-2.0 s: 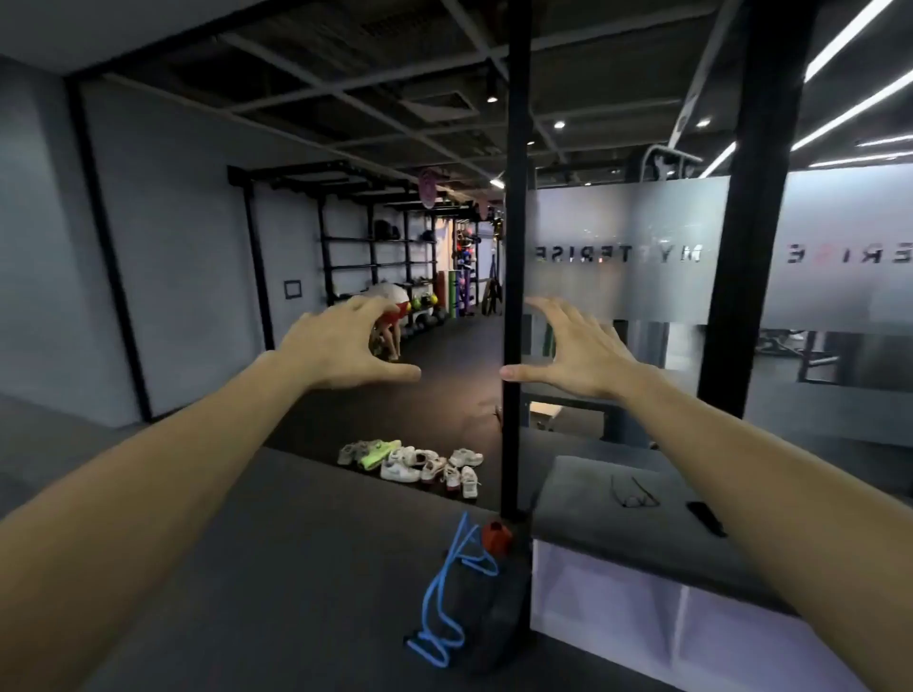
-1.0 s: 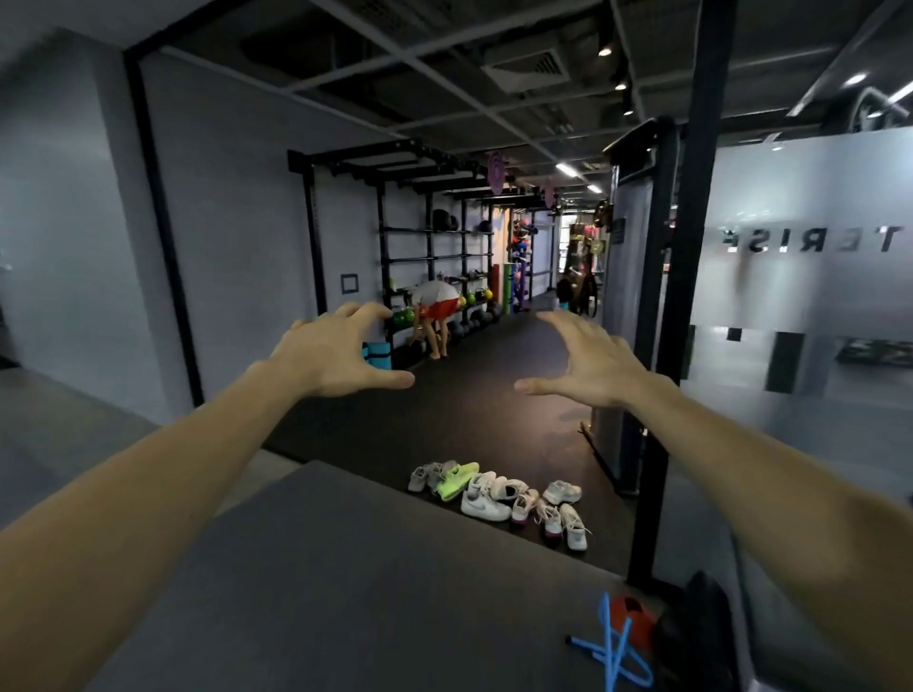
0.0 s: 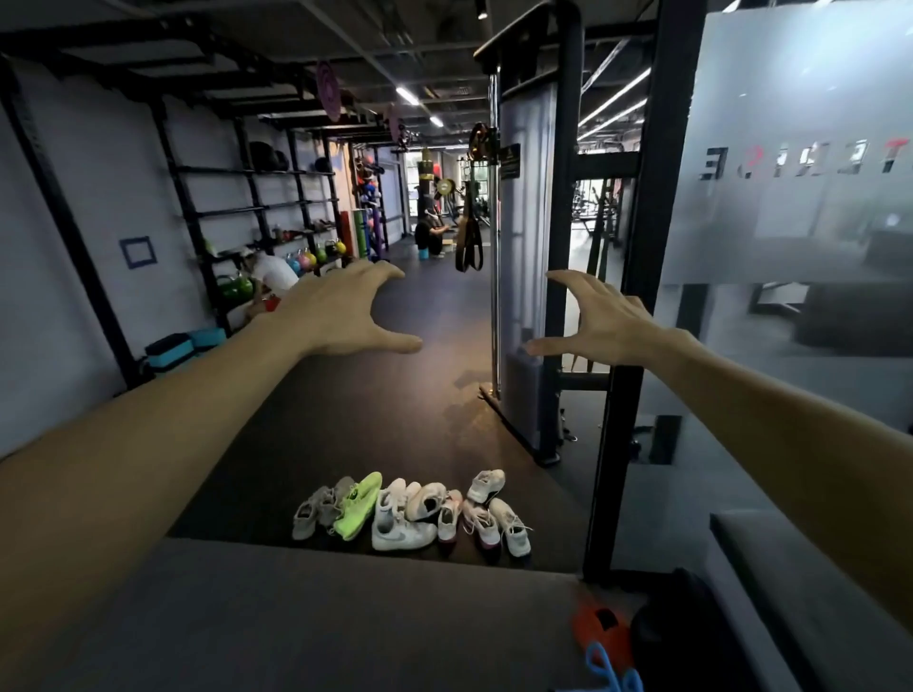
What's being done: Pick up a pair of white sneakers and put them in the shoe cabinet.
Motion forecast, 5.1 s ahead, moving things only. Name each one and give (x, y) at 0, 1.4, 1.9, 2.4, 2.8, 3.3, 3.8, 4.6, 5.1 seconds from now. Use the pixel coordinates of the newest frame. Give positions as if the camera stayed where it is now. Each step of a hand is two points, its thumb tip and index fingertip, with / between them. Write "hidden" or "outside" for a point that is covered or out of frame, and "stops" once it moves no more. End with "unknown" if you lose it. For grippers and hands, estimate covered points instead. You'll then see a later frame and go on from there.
white lace-up sneaker: (486, 485) (486, 485) (486, 485) (486, 485) (486, 485) (487, 482) (488, 481) (492, 332) (495, 222)
white lace-up sneaker: (509, 526) (509, 526) (509, 526) (509, 526) (509, 526) (507, 525) (510, 526) (524, 352) (535, 235)
left hand: (425, 343)/(403, 268) (466, 298)/(464, 278) (476, 300)/(476, 287) (489, 375)/(492, 365) (489, 456)/(494, 445) (475, 490)/(483, 484) (475, 490)/(482, 486) (489, 350)/(488, 347) (491, 246)/(489, 244)
right hand: (527, 348)/(548, 270) (501, 300)/(516, 278) (503, 304)/(518, 288) (516, 378)/(528, 369) (517, 462)/(524, 451) (507, 523)/(513, 527) (510, 523)/(511, 524) (521, 368)/(520, 363) (529, 254)/(529, 253)

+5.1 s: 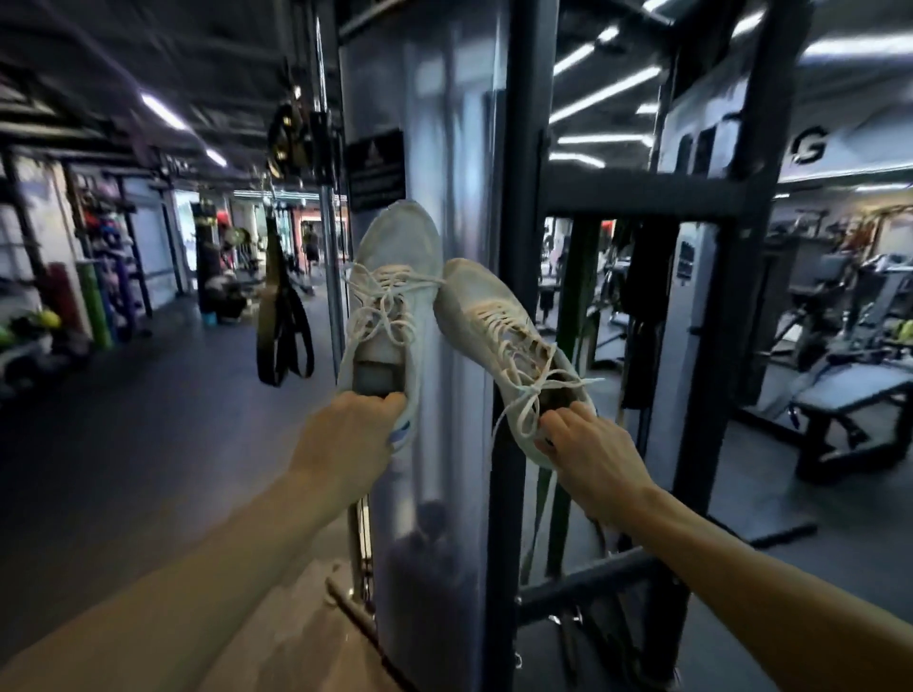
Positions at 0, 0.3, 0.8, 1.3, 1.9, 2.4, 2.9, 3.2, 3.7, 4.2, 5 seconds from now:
white lace-up sneaker: (388, 320) (366, 204) (300, 22) hidden hidden hidden hidden hidden hidden hidden hidden
white lace-up sneaker: (514, 357) (568, 242) (817, 59) hidden hidden hidden hidden hidden hidden hidden hidden
left hand: (401, 418)/(392, 410) (371, 337)/(364, 325) (201, 361)/(172, 309) unknown
right hand: (542, 435)/(540, 433) (607, 341)/(600, 342) outside unknown

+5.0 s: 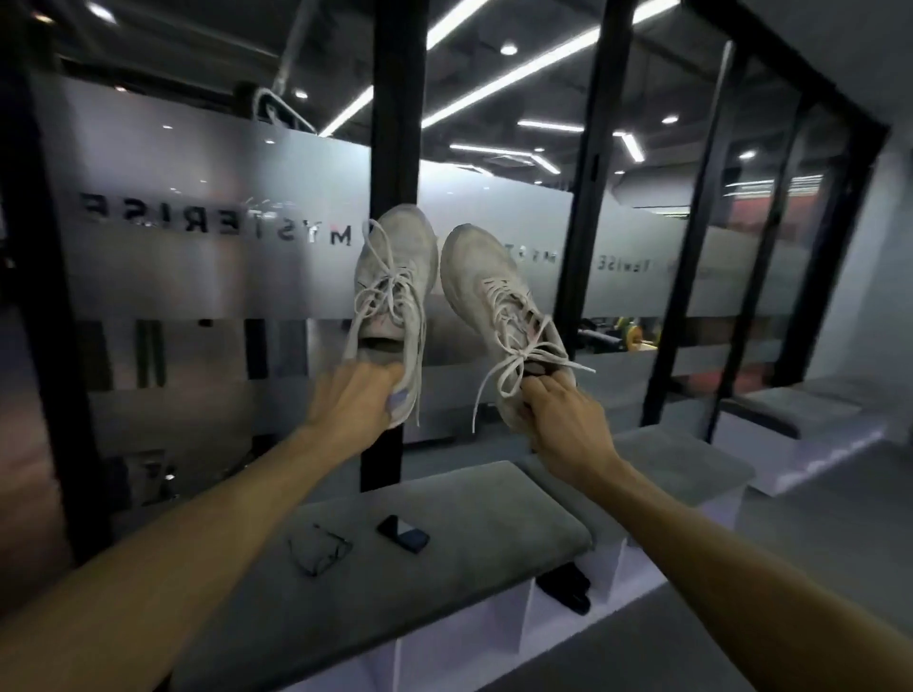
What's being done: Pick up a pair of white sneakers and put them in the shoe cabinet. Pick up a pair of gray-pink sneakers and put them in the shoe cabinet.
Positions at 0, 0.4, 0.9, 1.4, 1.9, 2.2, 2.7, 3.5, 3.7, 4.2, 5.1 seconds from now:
white lace-up sneaker: (391, 308) (283, 339) (206, 412) (217, 489) (199, 651) outside outside outside outside outside outside
white lace-up sneaker: (505, 322) (404, 342) (339, 390) (312, 459) (296, 598) outside outside outside outside outside outside
left hand: (394, 393)/(382, 396) (299, 433)/(286, 428) (224, 497)/(209, 496) (227, 556)/(219, 558) outside outside outside outside outside outside outside/(193, 690)
right hand: (521, 399)/(522, 399) (439, 414)/(436, 414) (358, 466)/(362, 468) (321, 522)/(323, 522) (306, 668)/(310, 665) outside outside outside outside outside outside/(280, 645)

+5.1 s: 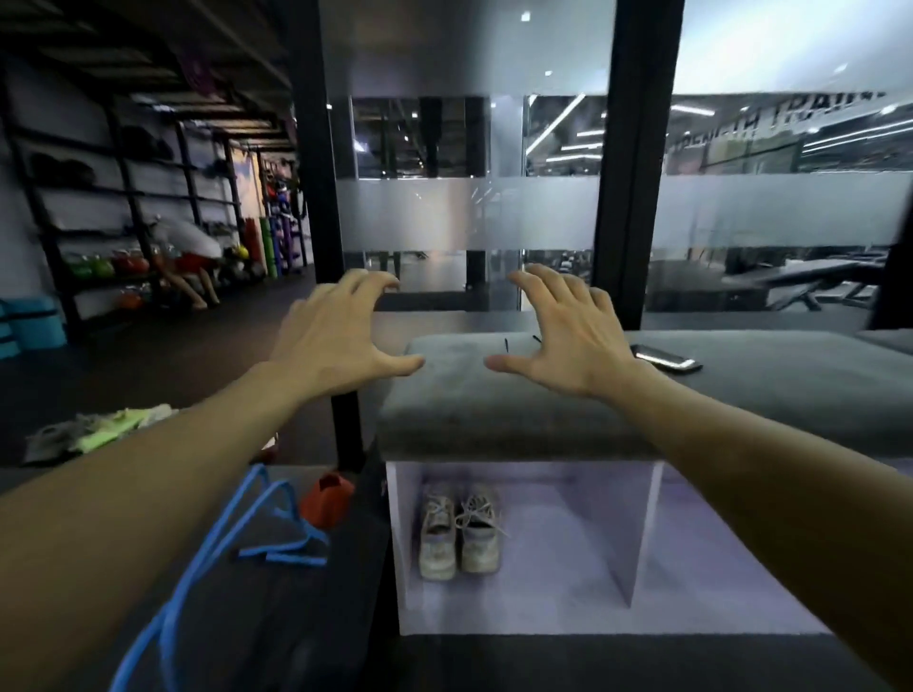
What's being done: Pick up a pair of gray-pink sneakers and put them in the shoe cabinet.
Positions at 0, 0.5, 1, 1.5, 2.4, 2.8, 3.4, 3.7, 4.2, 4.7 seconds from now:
left hand: (428, 360)/(398, 279) outside unknown
right hand: (487, 354)/(512, 269) outside unknown

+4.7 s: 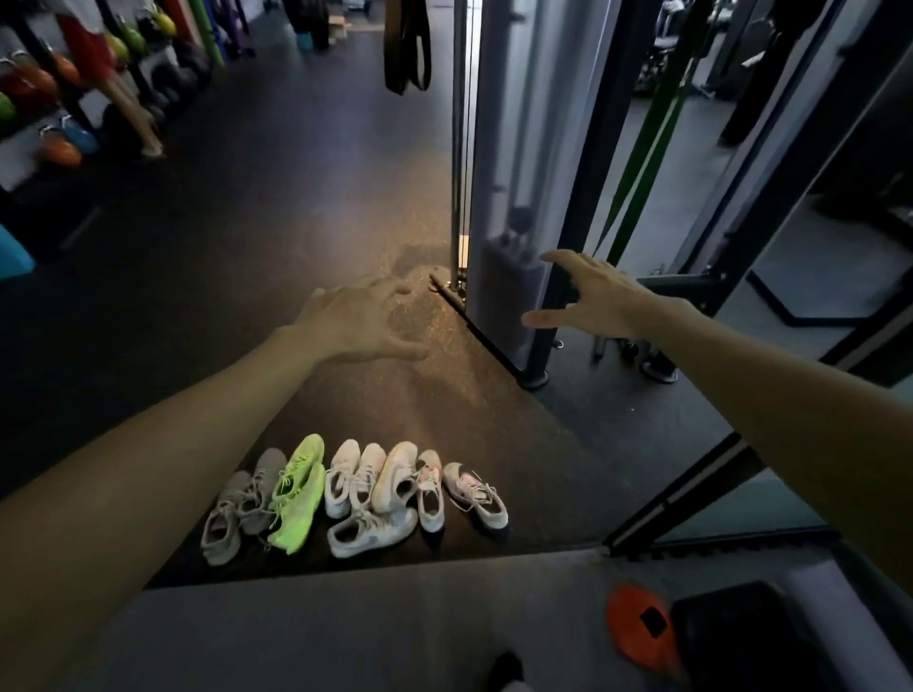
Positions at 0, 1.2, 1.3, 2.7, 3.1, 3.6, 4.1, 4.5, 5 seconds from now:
gray-pink sneaker: (429, 489) (429, 489) (429, 489) (425, 339) (411, 154) outside outside hidden hidden
gray-pink sneaker: (475, 497) (475, 497) (475, 497) (472, 341) (479, 159) outside outside hidden hidden
left hand: (434, 346)/(411, 285) (447, 450)/(439, 429) (446, 474)/(438, 454) (435, 375)/(438, 370) (424, 216)/(424, 209) (394, 23)/(397, 15) outside unknown
right hand: (521, 316)/(538, 254) (481, 440)/(488, 417) (479, 465)/(486, 445) (477, 381)/(473, 372) (485, 214)/(481, 214) (521, 27)/(513, 7) outside unknown

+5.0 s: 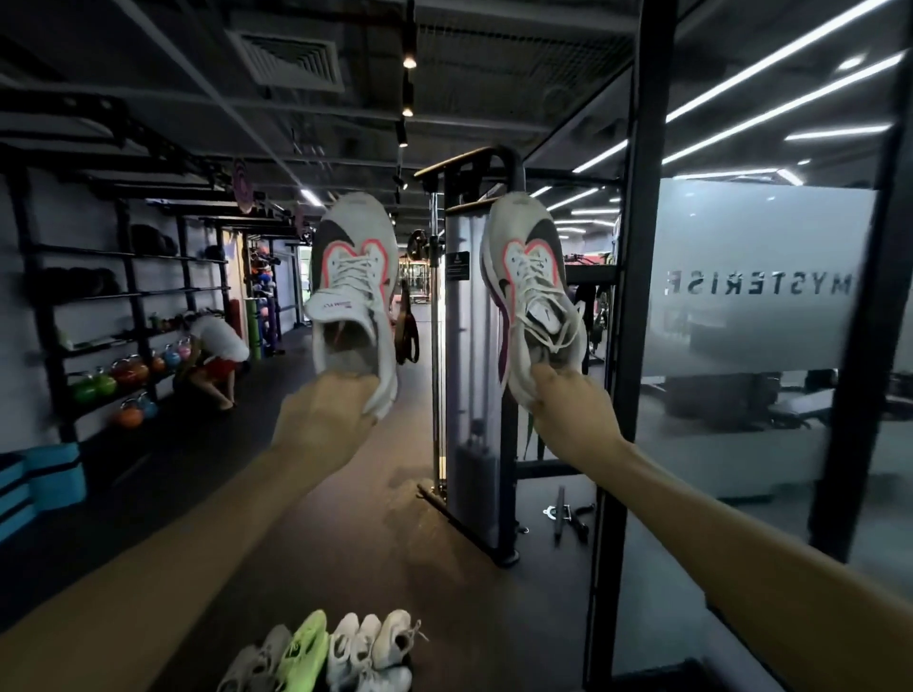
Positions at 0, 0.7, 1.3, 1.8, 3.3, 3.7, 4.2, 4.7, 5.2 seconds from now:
gray-pink sneaker: (354, 300) (463, 503) hidden hidden hidden outside outside outside outside
gray-pink sneaker: (532, 297) hidden hidden hidden hidden outside outside outside outside
left hand: (377, 414)/(369, 404) outside unknown

